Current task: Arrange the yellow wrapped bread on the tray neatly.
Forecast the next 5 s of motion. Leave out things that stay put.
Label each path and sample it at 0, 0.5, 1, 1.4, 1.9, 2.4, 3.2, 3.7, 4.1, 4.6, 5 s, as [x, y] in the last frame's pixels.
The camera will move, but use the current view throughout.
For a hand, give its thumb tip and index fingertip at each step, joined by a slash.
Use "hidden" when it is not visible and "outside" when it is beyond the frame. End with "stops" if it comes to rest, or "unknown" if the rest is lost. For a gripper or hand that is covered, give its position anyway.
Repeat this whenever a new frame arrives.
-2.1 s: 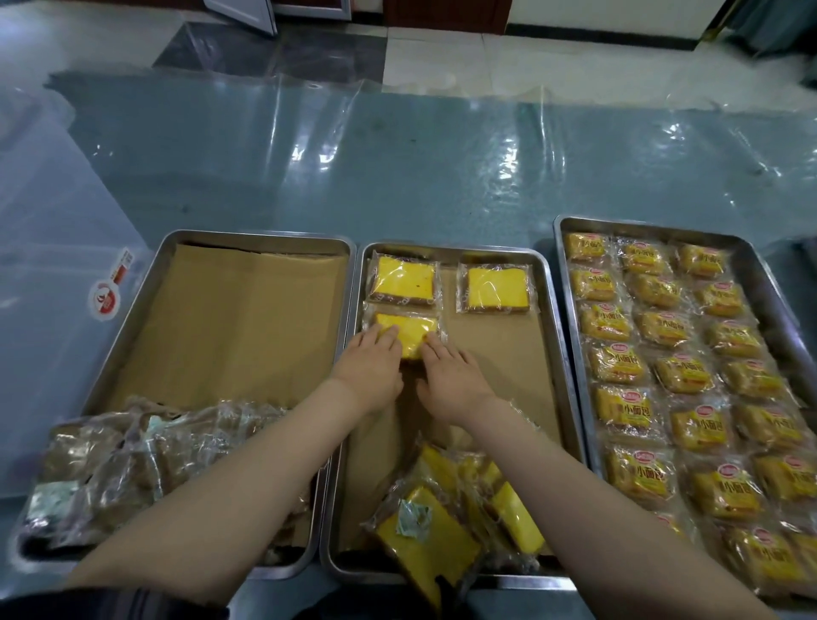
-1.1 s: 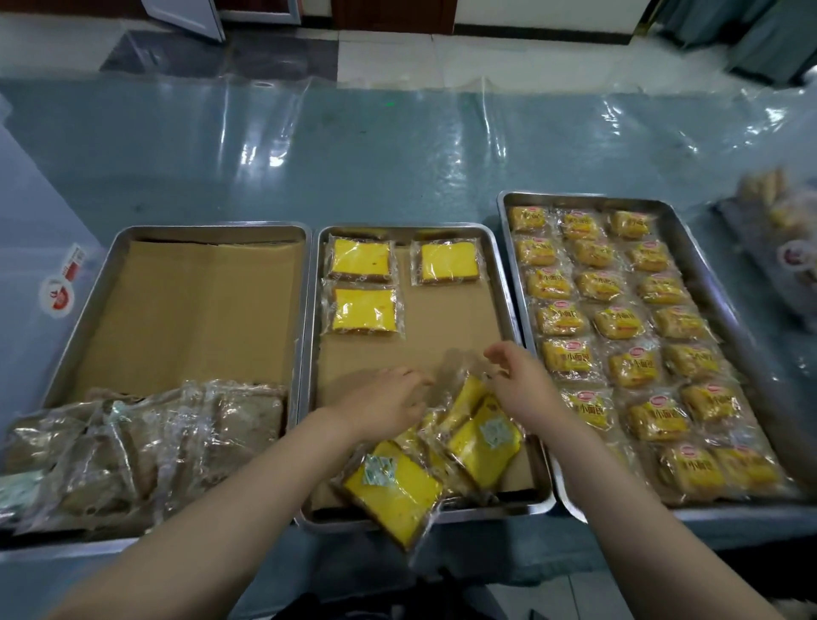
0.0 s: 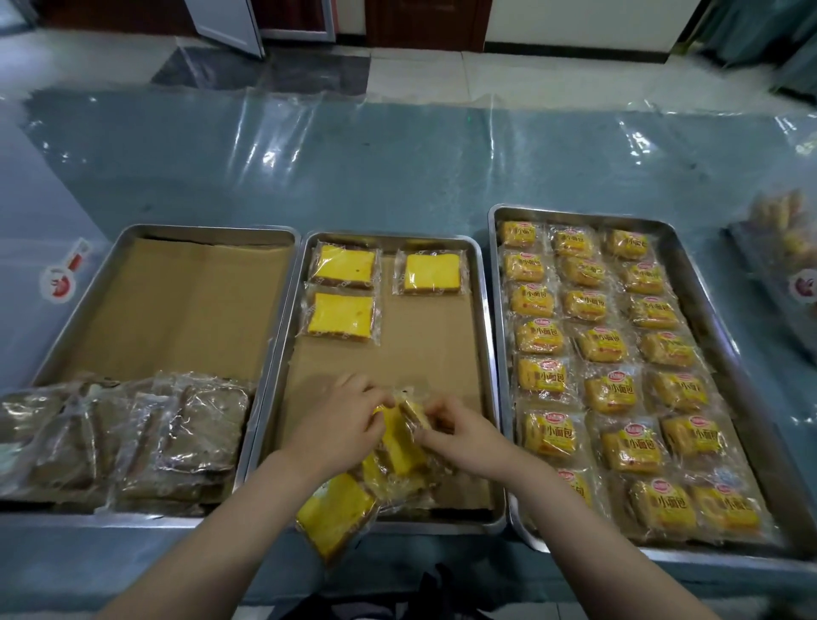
yellow wrapped bread slice: [416, 418] [458, 407] [440, 381] [428, 340] [425, 322] stops
yellow wrapped bread slice: [400, 442] [409, 437] [405, 445] [405, 445] [405, 445] [404, 445] [417, 393] [389, 376] [334, 366] [329, 363] [326, 365]
left hand: [383, 407]/[396, 397] [392, 411]/[405, 391] [398, 401]/[401, 377] [397, 359]/[389, 331] [375, 345]/[364, 315] [368, 393]/[379, 380] [379, 440]/[391, 414] [348, 419]/[357, 392] [324, 409]/[316, 391] [330, 406]/[316, 377] [379, 440]/[387, 404]
right hand: [412, 430]/[420, 410] [475, 374]/[472, 353] [445, 404]/[440, 376] [443, 353]/[421, 326] [435, 336]/[417, 310] [419, 404]/[410, 391] [432, 427]/[420, 378] [392, 395]/[374, 366] [352, 386]/[335, 357] [370, 393]/[361, 361] [411, 455]/[403, 418]

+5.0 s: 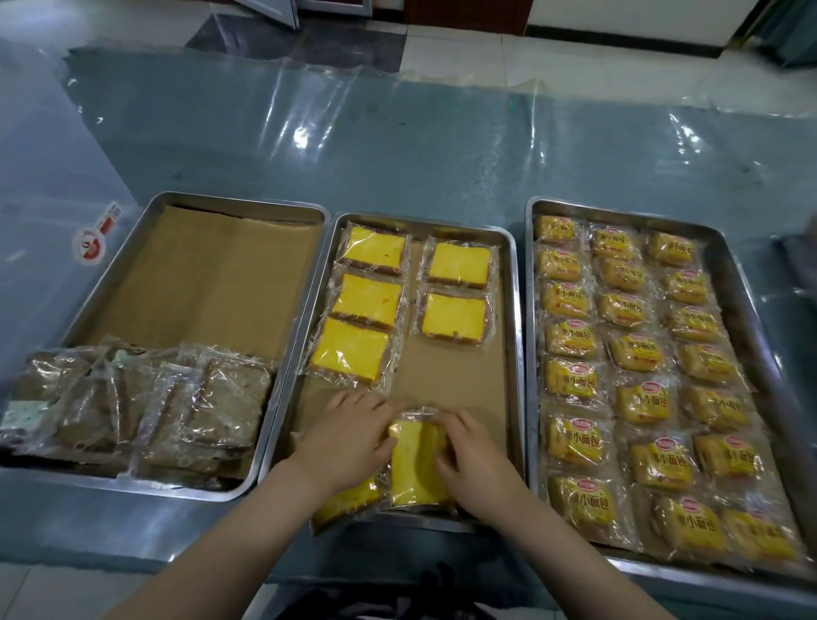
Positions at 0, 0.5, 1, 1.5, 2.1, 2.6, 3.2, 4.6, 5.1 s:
yellow wrapped bread slice: [417, 463] [433, 416] [441, 384] [445, 367] stops
yellow wrapped bread slice: [364, 428] [364, 428] [364, 428] [367, 429] [371, 432] [376, 443] [383, 457] [429, 479] [441, 465]
yellow wrapped bread slice: [346, 492] [346, 492] [346, 492] [346, 492] [342, 477] [317, 469] [302, 436] [292, 443] [292, 443]
left hand: [400, 431]/[411, 395] [419, 414]/[394, 379] [431, 427]/[435, 384] [428, 407]/[435, 370] [330, 442]/[346, 410] [311, 454]/[310, 399] [296, 457]/[311, 410] [419, 458]/[416, 412] [430, 490]/[442, 444]
right hand: [432, 448]/[426, 411] [447, 467]/[444, 413] [455, 414]/[460, 383] [462, 387]/[463, 358] [396, 454]/[380, 424] [406, 478]/[392, 434] [413, 480]/[384, 426] [455, 451]/[477, 428] [469, 479]/[463, 444]

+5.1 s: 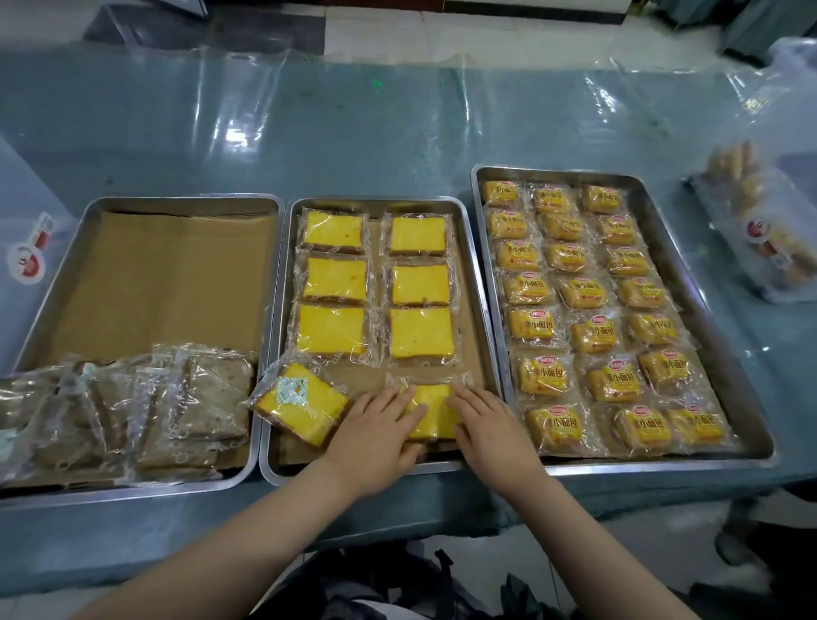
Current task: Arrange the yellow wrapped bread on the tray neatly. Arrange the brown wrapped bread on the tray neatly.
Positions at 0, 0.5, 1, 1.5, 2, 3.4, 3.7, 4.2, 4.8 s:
yellow wrapped bread slice: [301, 403] [301, 403] [301, 403] [301, 403] [279, 422] [334, 418] [328, 406] [321, 405] [322, 397]
left hand: [423, 440]/[428, 398] [380, 379]/[376, 337] [358, 360]/[347, 319] [317, 367]/[325, 335] [280, 454]/[303, 402] [315, 459]/[329, 428] [303, 444]/[318, 410] [285, 421]/[298, 392] [113, 401]/[130, 361]
right hand: [457, 425]/[446, 397] [419, 361]/[422, 324] [396, 352]/[407, 317] [378, 366]/[381, 329] [309, 466]/[326, 401] [374, 445]/[360, 416] [360, 432]/[346, 392] [344, 421]/[330, 391] [171, 408]/[195, 367]

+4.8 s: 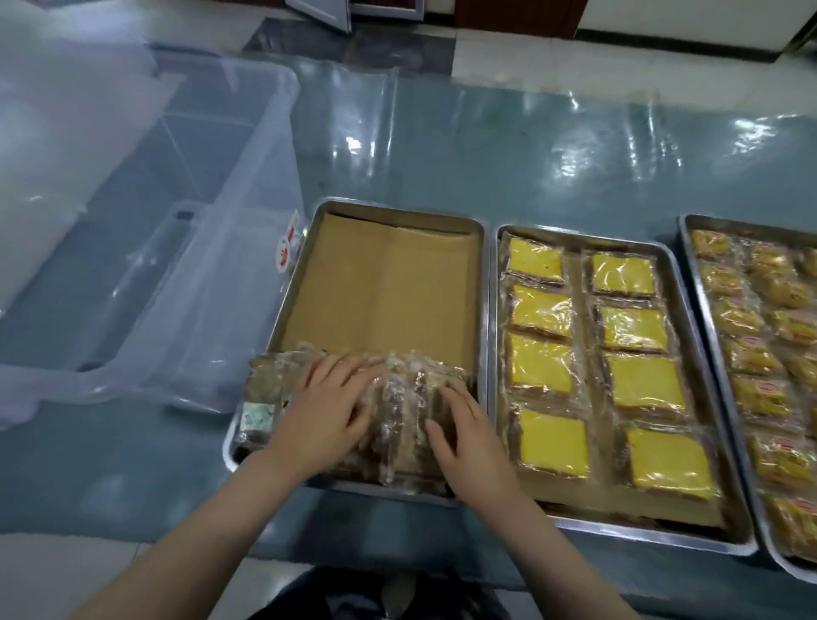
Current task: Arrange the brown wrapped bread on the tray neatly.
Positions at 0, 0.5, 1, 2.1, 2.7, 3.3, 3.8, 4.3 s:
brown wrapped bread slice: [440, 407] [420, 369] [388, 304] [356, 235] stops
brown wrapped bread slice: [416, 450] [416, 450] [416, 450] [416, 450] [429, 436] [413, 386] [409, 316] [425, 270]
left hand: [368, 400]/[385, 364] [324, 352]/[321, 329] [332, 340]/[325, 332] [331, 337]/[327, 337] [352, 361]/[356, 326] [361, 379]/[367, 352] [344, 325]/[342, 323] [345, 325]/[342, 326]
right hand: [427, 419]/[438, 381] [414, 381]/[420, 350] [399, 326]/[368, 288] [363, 288]/[358, 257] [418, 370]/[432, 342] [397, 400]/[425, 363] [411, 338]/[403, 309] [403, 288]/[412, 267]

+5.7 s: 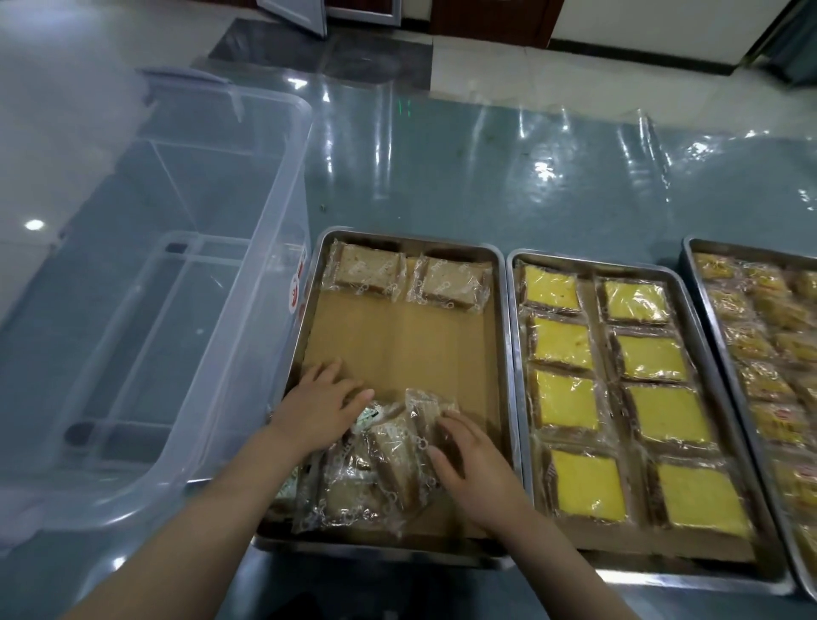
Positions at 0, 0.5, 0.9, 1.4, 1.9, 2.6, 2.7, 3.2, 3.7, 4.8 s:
brown wrapped bread slice: [434, 432] [423, 372] [395, 354] [367, 328] [356, 315] stops
brown wrapped bread slice: [397, 460] [397, 460] [397, 460] [397, 460] [397, 460] [411, 471] [410, 473] [412, 476] [453, 450] [441, 350]
left hand: [370, 392]/[365, 380] [370, 395]/[364, 380] [403, 381]/[408, 356] [381, 356]/[369, 325] [379, 349]/[362, 320] [374, 452]/[410, 414] [386, 461]/[414, 418] [385, 481]/[421, 442] [442, 416]/[425, 410] [431, 378]/[418, 335]
right hand: [428, 447]/[434, 411] [430, 402]/[423, 368] [426, 374]/[404, 344] [449, 370]/[452, 339] [448, 372]/[452, 341] [425, 440]/[419, 428] [420, 454]/[418, 429] [409, 529]/[424, 442] [474, 480]/[497, 429] [444, 387]/[458, 345]

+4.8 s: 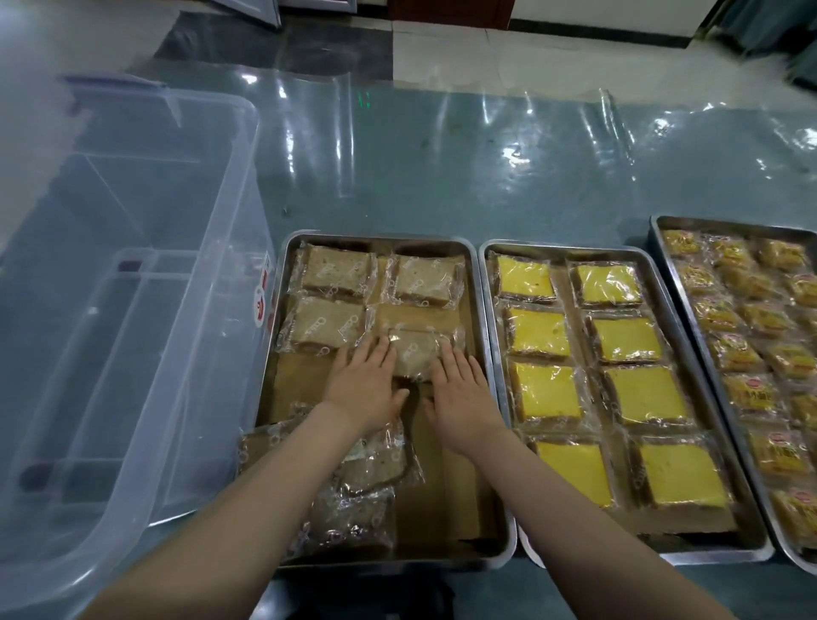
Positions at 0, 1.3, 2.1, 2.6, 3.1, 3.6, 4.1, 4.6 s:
brown wrapped bread slice: [419, 352] [418, 325] stops
brown wrapped bread slice: [373, 458] [373, 458] [372, 459] [389, 467] [390, 439] [402, 422] [398, 410] [356, 399]
left hand: [410, 382]/[394, 338] [406, 386]/[406, 361] [359, 540]/[365, 452] [364, 472]/[378, 461] [366, 405]/[363, 424] [365, 482]/[347, 413] [363, 506]/[353, 450] [363, 516]/[348, 459]
right hand: [424, 389]/[436, 344] [423, 335]/[431, 307] [401, 498]/[391, 437] [420, 472]/[412, 454] [422, 448]/[422, 450] [449, 429]/[450, 395] [420, 423]/[410, 394] [379, 416]/[369, 384]

